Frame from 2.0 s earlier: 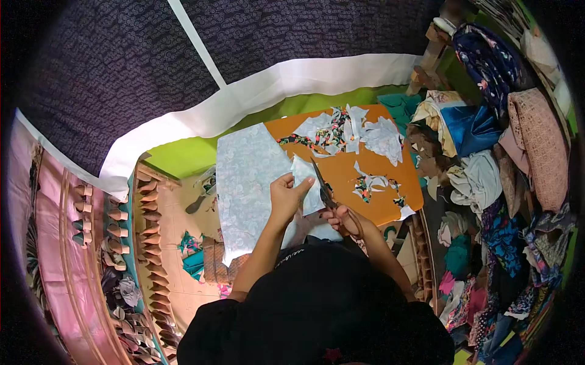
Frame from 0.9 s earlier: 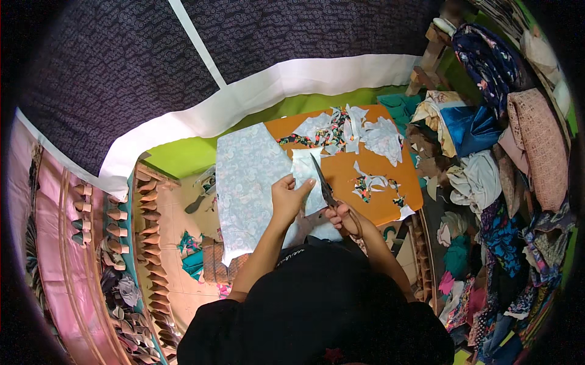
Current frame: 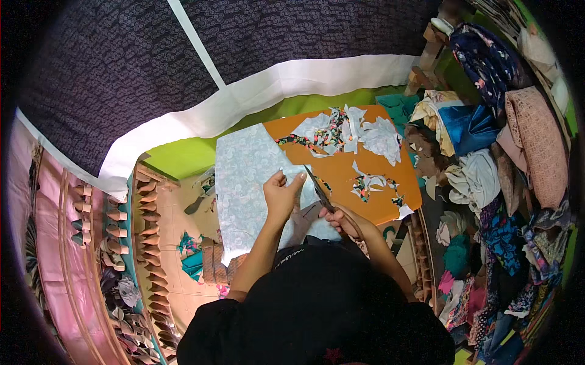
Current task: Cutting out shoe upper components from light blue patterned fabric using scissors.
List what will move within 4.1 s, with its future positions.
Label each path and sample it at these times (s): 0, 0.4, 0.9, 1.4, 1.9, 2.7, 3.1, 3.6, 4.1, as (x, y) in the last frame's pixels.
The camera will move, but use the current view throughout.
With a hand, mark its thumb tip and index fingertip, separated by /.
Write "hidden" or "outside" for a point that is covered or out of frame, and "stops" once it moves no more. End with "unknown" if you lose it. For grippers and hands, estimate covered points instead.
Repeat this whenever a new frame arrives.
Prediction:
small light blue fabric piece: (300, 183) (300, 175) (301, 176) (303, 179) (304, 179) (291, 183) (290, 173) (295, 176) (297, 177)
left hand: (302, 176)/(295, 183) (306, 176)/(303, 178) (306, 179)/(304, 179) (309, 181)/(307, 178) (312, 182)/(309, 180) (285, 169)/(281, 175) (304, 182)/(276, 161) (312, 181)/(273, 166) (312, 180)/(281, 164)
right hand: (329, 214)/(325, 215) (329, 215)/(325, 214) (328, 214)/(325, 214) (328, 210)/(326, 215) (328, 207)/(328, 212) (333, 214)/(334, 210) (328, 211)/(323, 216) (331, 204)/(321, 215) (344, 201)/(321, 214)

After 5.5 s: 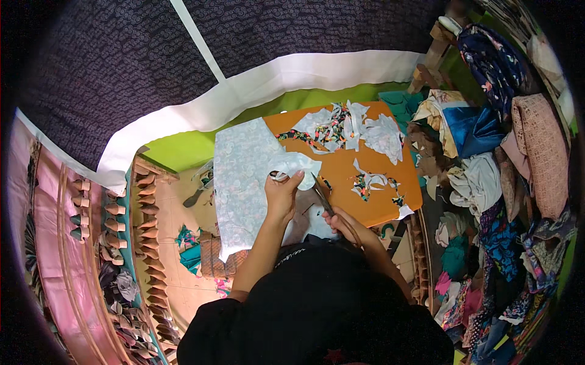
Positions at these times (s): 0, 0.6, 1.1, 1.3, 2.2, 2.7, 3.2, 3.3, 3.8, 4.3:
small light blue fabric piece: (296, 168) (294, 172) (294, 171) (295, 170) (308, 173) (309, 174) (309, 176) (309, 176) (310, 179) (306, 183)
left hand: (301, 173)/(292, 168) (307, 178)/(290, 181) (308, 179)/(291, 183) (309, 177)/(291, 180) (310, 177)/(318, 176) (307, 180)/(313, 174) (315, 183)/(317, 180) (316, 183)/(316, 180) (320, 189)/(313, 186) (316, 193)/(313, 188)
right hand: (330, 219)/(328, 214) (335, 208)/(320, 215) (331, 205)/(320, 215) (332, 205)/(320, 216) (341, 210)/(320, 217) (350, 216)/(318, 220) (353, 217)/(324, 221) (352, 214)/(325, 222) (339, 211)/(325, 219) (333, 218)/(330, 218)

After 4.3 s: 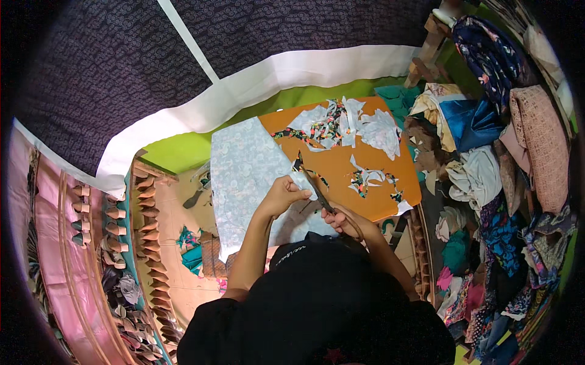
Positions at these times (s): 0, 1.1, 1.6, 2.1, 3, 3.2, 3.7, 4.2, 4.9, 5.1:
large metal scissors: (323, 199) (328, 194) (328, 193) (328, 191) (328, 190) (327, 190) (327, 191) (323, 197) (326, 210) (334, 204)
small light blue fabric piece: (302, 182) (306, 170) (305, 169) (306, 168) (306, 167) (305, 167) (304, 168) (287, 170) (288, 188) (294, 185)
left hand: (311, 191)/(309, 187) (315, 180)/(309, 183) (316, 177)/(309, 182) (313, 175)/(308, 179) (314, 174)/(304, 182) (315, 175)/(306, 182) (314, 178)/(306, 184) (293, 177)/(289, 184) (302, 201)/(297, 199) (310, 197)/(305, 195)
right hand: (329, 216)/(327, 216) (334, 208)/(326, 213) (331, 206)/(326, 211) (334, 207)/(327, 211) (329, 207)/(328, 212) (329, 204)/(327, 210) (331, 198)/(326, 209) (319, 218)/(329, 211) (329, 229)/(339, 220) (337, 222)/(351, 207)

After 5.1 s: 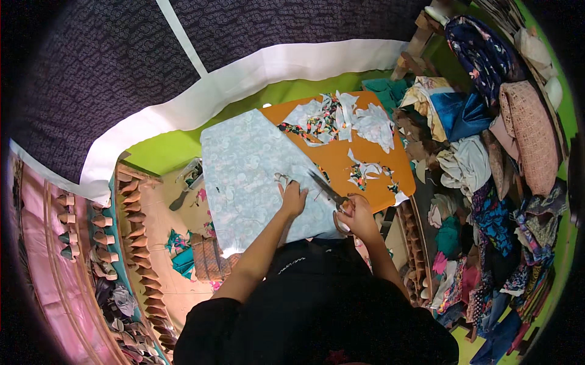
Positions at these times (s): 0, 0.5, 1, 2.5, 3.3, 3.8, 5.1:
large metal scissors: (335, 196) (368, 173) (358, 186) (331, 183) (328, 179) (332, 176) (332, 173)
small light blue fabric piece: (290, 180) (312, 172) (314, 169) (307, 164) (306, 161) (311, 158) (313, 155)
large light blue patterned fabric sheet: (251, 177) (268, 176) (258, 176) stops
left hand: (307, 191)/(301, 189) (327, 180)/(319, 179) (314, 166)/(311, 176) (311, 162)/(306, 173) (309, 159)/(303, 172) (314, 160)/(308, 172) (316, 156)/(308, 169)
right hand: (339, 214)/(351, 199) (375, 190)/(379, 178) (371, 198)/(366, 200) (337, 203)/(331, 202) (336, 192)/(329, 199) (342, 191)/(331, 198) (344, 186)/(332, 195)

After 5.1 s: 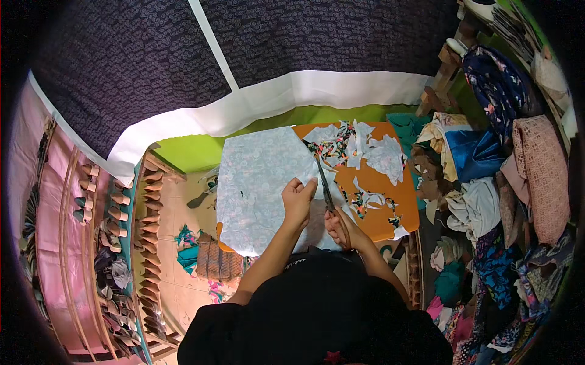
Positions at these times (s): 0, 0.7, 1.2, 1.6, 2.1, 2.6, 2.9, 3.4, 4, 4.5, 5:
small light blue fabric piece: (312, 177) (313, 178) (314, 178) (314, 179) (312, 178) (306, 173) (305, 174) (296, 172) (302, 177) stops
left hand: (314, 179)/(305, 189) (316, 181)/(305, 189) (318, 182)/(305, 190) (318, 183)/(309, 190) (316, 181)/(309, 186) (311, 171)/(305, 176) (313, 174)/(307, 179) (307, 173)/(301, 177) (311, 177)/(305, 180) (314, 176)/(309, 178) (312, 176)/(308, 176)
right hand: (336, 210)/(326, 218) (339, 204)/(329, 215) (338, 205)/(328, 215) (338, 208)/(332, 215) (337, 207)/(333, 218) (333, 212)/(327, 219) (336, 207)/(325, 219) (326, 226)/(329, 221) (336, 214)/(323, 220) (330, 214)/(325, 217) (329, 217)/(325, 216)

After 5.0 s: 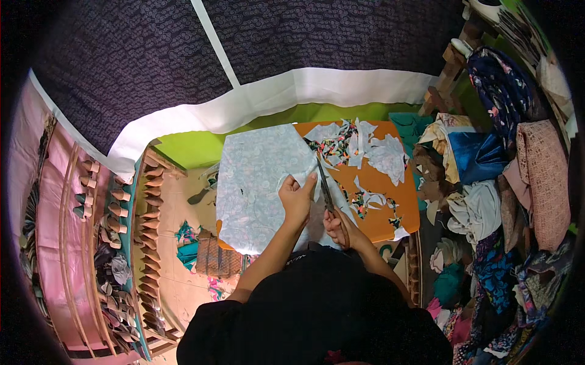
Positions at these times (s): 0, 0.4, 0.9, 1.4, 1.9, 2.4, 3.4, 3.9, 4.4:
large metal scissors: (326, 193) (329, 194) (331, 194) (333, 195) stops
small light blue fabric piece: (303, 173) (306, 173) (311, 175) (314, 177) (315, 178) stops
left hand: (313, 176)/(309, 175) (316, 176)/(311, 176) (316, 178)/(311, 176) (319, 178)/(312, 180) (321, 182)/(316, 180) (324, 187)/(320, 185) (321, 183)/(315, 185) (323, 184)/(318, 184) (322, 189)/(317, 189)
right hand: (329, 218)/(325, 216) (330, 219)/(327, 218) (333, 218)/(329, 217) (339, 208)/(331, 218) (339, 209)/(335, 219) (344, 208)/(336, 216) (340, 214)/(334, 219) (338, 213)/(335, 217) (349, 209)/(337, 219)

